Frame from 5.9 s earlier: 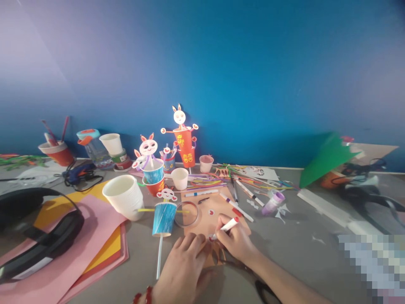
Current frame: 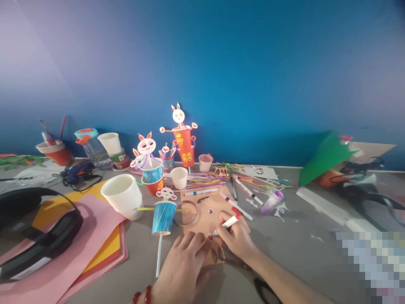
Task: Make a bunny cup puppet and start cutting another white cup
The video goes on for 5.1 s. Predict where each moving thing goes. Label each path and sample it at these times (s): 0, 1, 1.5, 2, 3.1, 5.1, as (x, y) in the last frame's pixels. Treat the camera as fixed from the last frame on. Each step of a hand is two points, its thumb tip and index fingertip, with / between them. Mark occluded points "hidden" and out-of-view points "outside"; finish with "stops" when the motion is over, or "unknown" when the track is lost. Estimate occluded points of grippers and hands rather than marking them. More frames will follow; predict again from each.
white marker with red end: (228, 223) (290, 256) (253, 225) (238, 216) (262, 256) (295, 231)
red marker cap: (235, 210) (235, 210) (235, 210) (230, 213) (219, 252) (300, 215)
left hand: (211, 270)/(215, 246) (203, 265)/(211, 242) (200, 262)/(210, 250) (202, 253)/(213, 239) (222, 251)/(223, 255) (163, 228)/(149, 216)
right hand: (219, 226)/(223, 233) (292, 263)/(268, 231) (252, 224)/(237, 213) (234, 219)/(226, 210) (242, 239)/(235, 252) unknown

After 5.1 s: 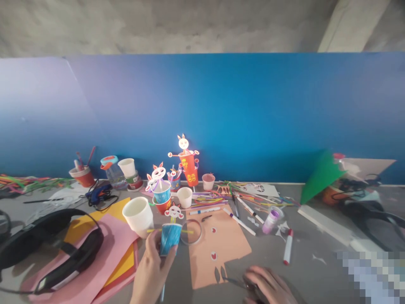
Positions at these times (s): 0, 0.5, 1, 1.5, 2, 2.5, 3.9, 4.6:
blue cup bunny puppet with yellow straw arms: (170, 239) (185, 258) (208, 290) (201, 293) (202, 295) (206, 297) (199, 291) (213, 293)
white paper paw with red heart: (180, 216) (198, 227) (224, 244) (217, 243) (216, 242) (216, 241) (222, 253) hidden
white paper paw with red heart: (168, 213) (181, 223) (202, 239) hidden hidden hidden hidden hidden

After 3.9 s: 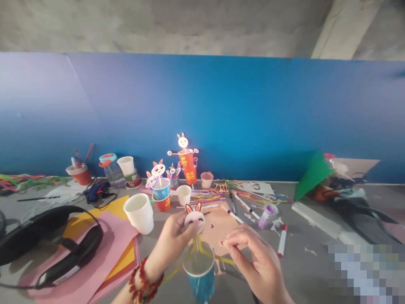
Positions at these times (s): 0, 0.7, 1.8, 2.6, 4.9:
blue cup bunny puppet with yellow straw arms: (200, 277) (213, 279) (221, 277) (220, 278) hidden
left hand: (205, 221)/(201, 231) (216, 231)/(215, 232) (208, 229)/(204, 237) (210, 229)/(206, 235) (248, 220)/(247, 215)
right hand: (229, 241)/(227, 250) (222, 227)/(218, 219) (212, 224)/(215, 224) (217, 221)/(221, 224) unknown

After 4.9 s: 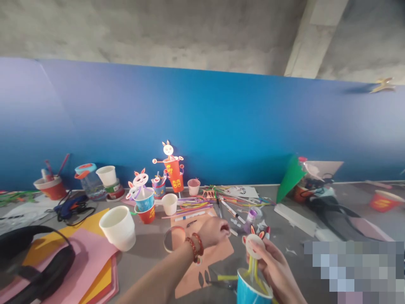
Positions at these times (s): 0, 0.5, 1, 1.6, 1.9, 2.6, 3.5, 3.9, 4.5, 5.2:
blue cup bunny puppet with yellow straw arms: hidden (254, 289) (245, 288) (214, 288) (201, 285) (200, 285) (199, 288) (197, 285) (194, 280) (182, 287)
left hand: (234, 228)/(233, 223) (236, 225)/(238, 222) (233, 220)/(233, 215) (211, 241)/(205, 244) (197, 238)/(194, 239) (195, 238)/(194, 239) (197, 240)/(193, 245) (194, 235)/(189, 240) (185, 287)/(195, 244) (177, 296)/(188, 244)

